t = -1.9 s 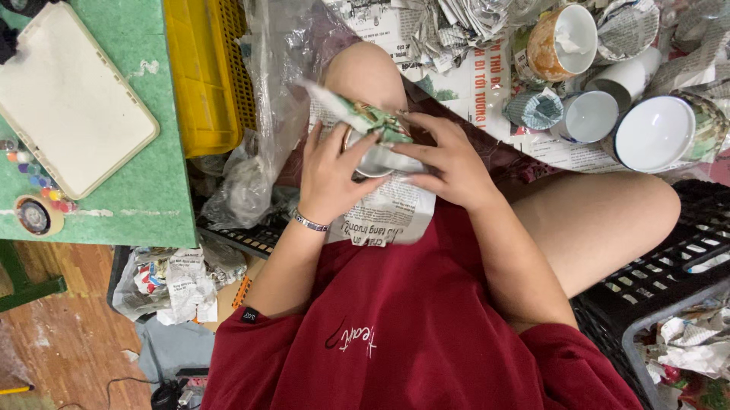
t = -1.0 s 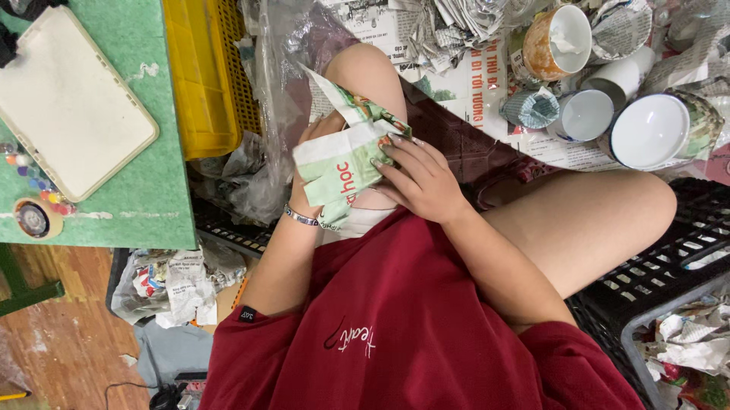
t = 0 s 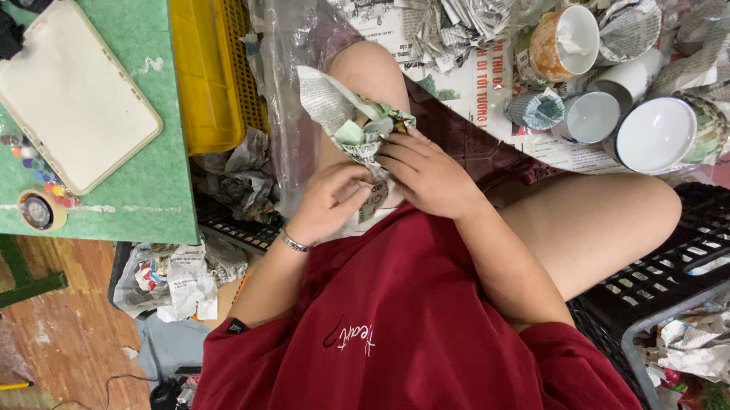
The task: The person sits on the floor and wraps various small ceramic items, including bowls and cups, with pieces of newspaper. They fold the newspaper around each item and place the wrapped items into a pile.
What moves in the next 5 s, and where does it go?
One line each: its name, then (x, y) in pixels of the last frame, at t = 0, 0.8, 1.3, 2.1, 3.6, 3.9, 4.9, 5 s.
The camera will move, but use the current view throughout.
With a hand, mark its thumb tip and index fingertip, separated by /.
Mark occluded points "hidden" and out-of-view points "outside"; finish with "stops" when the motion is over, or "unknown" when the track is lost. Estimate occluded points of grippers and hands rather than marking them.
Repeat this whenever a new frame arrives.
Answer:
small orange cup with white interior: (376, 148) (379, 148) (390, 145) (394, 134) (387, 149) (389, 152) (401, 155) (402, 158)
newspaper sheet with green print: (363, 137) (372, 129) (400, 146) (401, 138) (393, 147) (391, 158) (405, 156) (406, 154)
left hand: (367, 191)/(368, 174) (385, 165)/(329, 95) (398, 151)/(385, 147) (375, 131)/(383, 121) (390, 134)/(413, 123) (388, 134)/(416, 121) (423, 156)/(426, 138) (420, 148)/(433, 132)
right hand: (394, 187)/(380, 158) (406, 176)/(396, 168) (404, 174)/(408, 157) (388, 186)/(378, 167) (372, 185)/(391, 172) (375, 189)/(387, 167) (375, 192)/(375, 170) (381, 193)/(393, 172)

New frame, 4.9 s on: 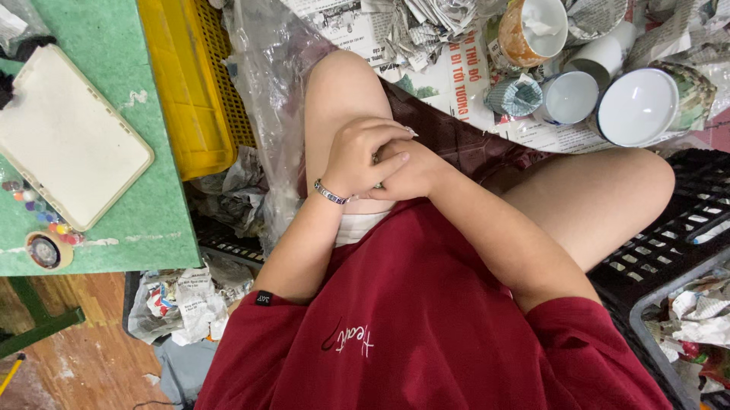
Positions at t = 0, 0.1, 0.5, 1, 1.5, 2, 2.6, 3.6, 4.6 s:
small orange cup with white interior: (383, 157) (386, 159) (435, 142) (413, 137) (409, 130) (411, 135) (405, 141) (469, 91) (460, 67)
newspaper sheet with green print: (381, 159) (384, 157) (435, 141) (415, 135) (418, 127) (423, 133) (527, 147) outside outside
left hand: (403, 156)/(404, 138) (399, 148)/(411, 131) (407, 163)/(406, 101) (423, 159)/(417, 102) (384, 123)/(402, 95) (403, 142)/(393, 102) (388, 150)/(409, 110) (453, 77)/(455, 62) outside
right hand: (363, 196)/(361, 175) (371, 196)/(381, 174) (467, 112)/(427, 107) (452, 112)/(414, 111) (431, 145)/(465, 116) (443, 129)/(455, 98) (551, 152)/(557, 127) (479, 213)/(485, 180) (440, 213)/(433, 196)

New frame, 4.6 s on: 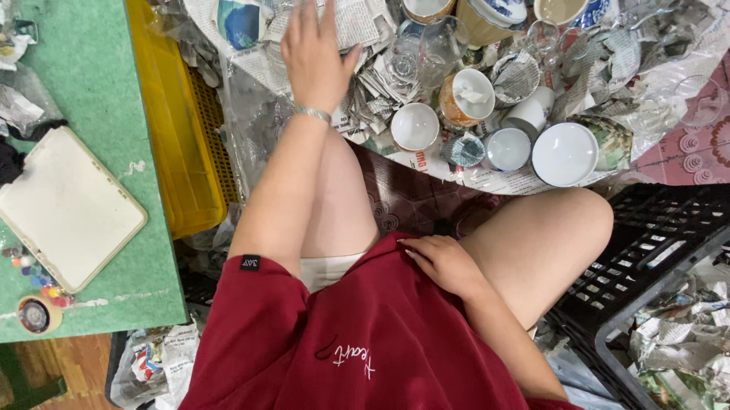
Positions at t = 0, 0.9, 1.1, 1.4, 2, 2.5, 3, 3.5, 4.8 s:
newspaper sheet with blue print: (359, 23) (359, 23) (359, 23) (335, 21) (384, 207) (386, 260) (364, 250) (343, 247) (288, 174)
left hand: (358, 47)/outside (321, 50)/(315, 50) (326, 49)/(306, 28) (326, 43)/(322, 27) (368, 184)/(363, 184) (357, 215)/(367, 212) (368, 224)/(373, 216) (321, 205)/(313, 202) (350, 215)/(327, 166)
right hand: (410, 256)/(403, 241) (421, 246)/(415, 231) (421, 243)/(415, 230) (420, 242)/(415, 228) (417, 258)/(446, 218) (429, 237)/(438, 215) (397, 271)/(397, 225) (411, 216)/(400, 216) (403, 196)/(399, 185)

